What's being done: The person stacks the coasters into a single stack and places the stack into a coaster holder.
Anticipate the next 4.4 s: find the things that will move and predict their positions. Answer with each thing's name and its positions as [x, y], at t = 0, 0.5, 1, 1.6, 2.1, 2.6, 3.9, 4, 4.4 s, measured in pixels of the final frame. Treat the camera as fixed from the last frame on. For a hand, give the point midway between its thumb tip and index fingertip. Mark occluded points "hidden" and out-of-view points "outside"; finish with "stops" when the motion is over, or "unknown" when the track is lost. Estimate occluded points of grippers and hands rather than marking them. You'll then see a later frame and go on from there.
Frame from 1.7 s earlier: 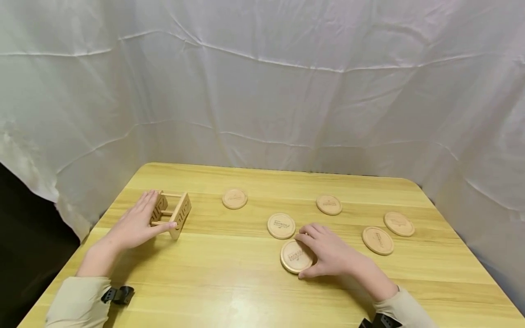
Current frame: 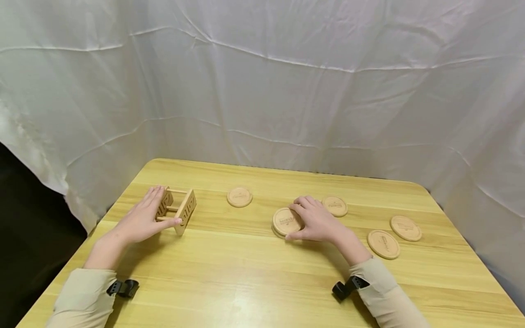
right hand: [289, 223] [288, 224] [288, 225] [288, 225] [288, 224] [289, 219] [251, 194] [248, 192] [242, 188]

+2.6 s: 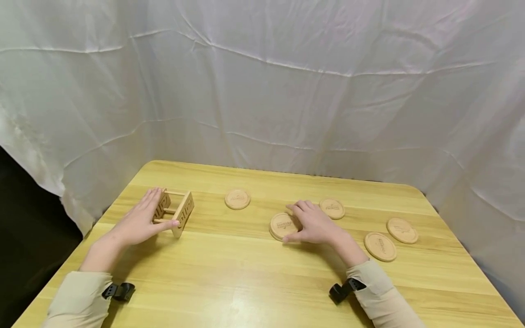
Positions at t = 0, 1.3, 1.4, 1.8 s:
right hand: [286, 221] [249, 196] [246, 194] [240, 190]

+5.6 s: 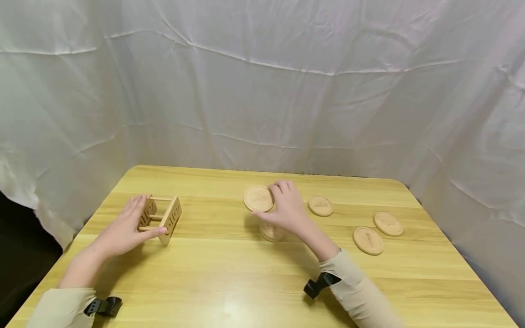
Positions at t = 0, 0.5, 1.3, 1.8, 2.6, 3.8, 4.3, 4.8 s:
round wooden coaster: [258, 199] [276, 213] [275, 220] stops
right hand: [263, 202] [279, 214] [279, 222] [278, 224] [278, 225] [306, 201] [321, 196] [322, 202]

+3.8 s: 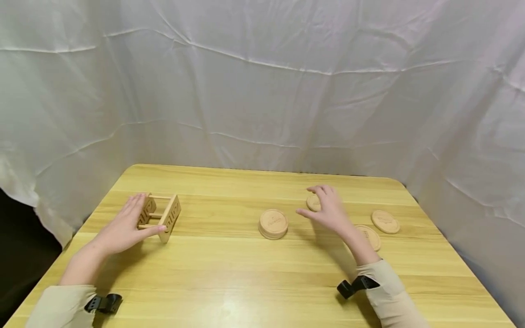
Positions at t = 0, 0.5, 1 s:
right hand: [304, 200] [319, 195] [320, 200]

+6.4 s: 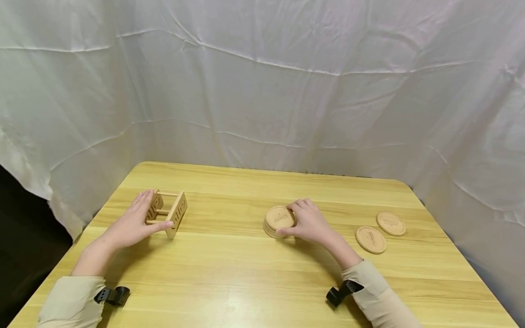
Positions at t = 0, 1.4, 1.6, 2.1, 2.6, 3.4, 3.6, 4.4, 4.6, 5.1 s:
round wooden coaster: [371, 240] [371, 240] [371, 240] [371, 240] [371, 240] [370, 239] [371, 239] [370, 238] [368, 237] [364, 232]
right hand: [283, 220] [293, 216] [303, 214] [335, 213] [360, 223] [372, 235] [372, 238] [371, 239] [371, 238] [365, 234]

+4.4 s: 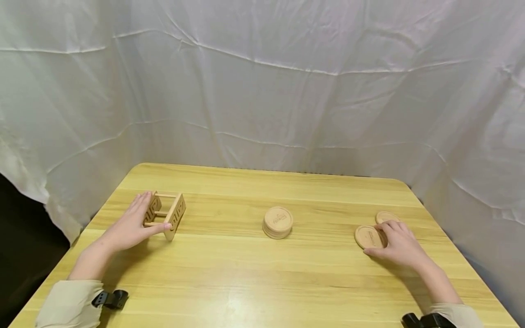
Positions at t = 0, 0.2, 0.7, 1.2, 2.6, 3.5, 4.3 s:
round wooden coaster: [369, 238] [367, 237] [363, 231] [348, 223] [299, 212] [279, 215] [279, 216]
right hand: [370, 238] [370, 237] [364, 233] [349, 224] [301, 213] [281, 216] [281, 217]

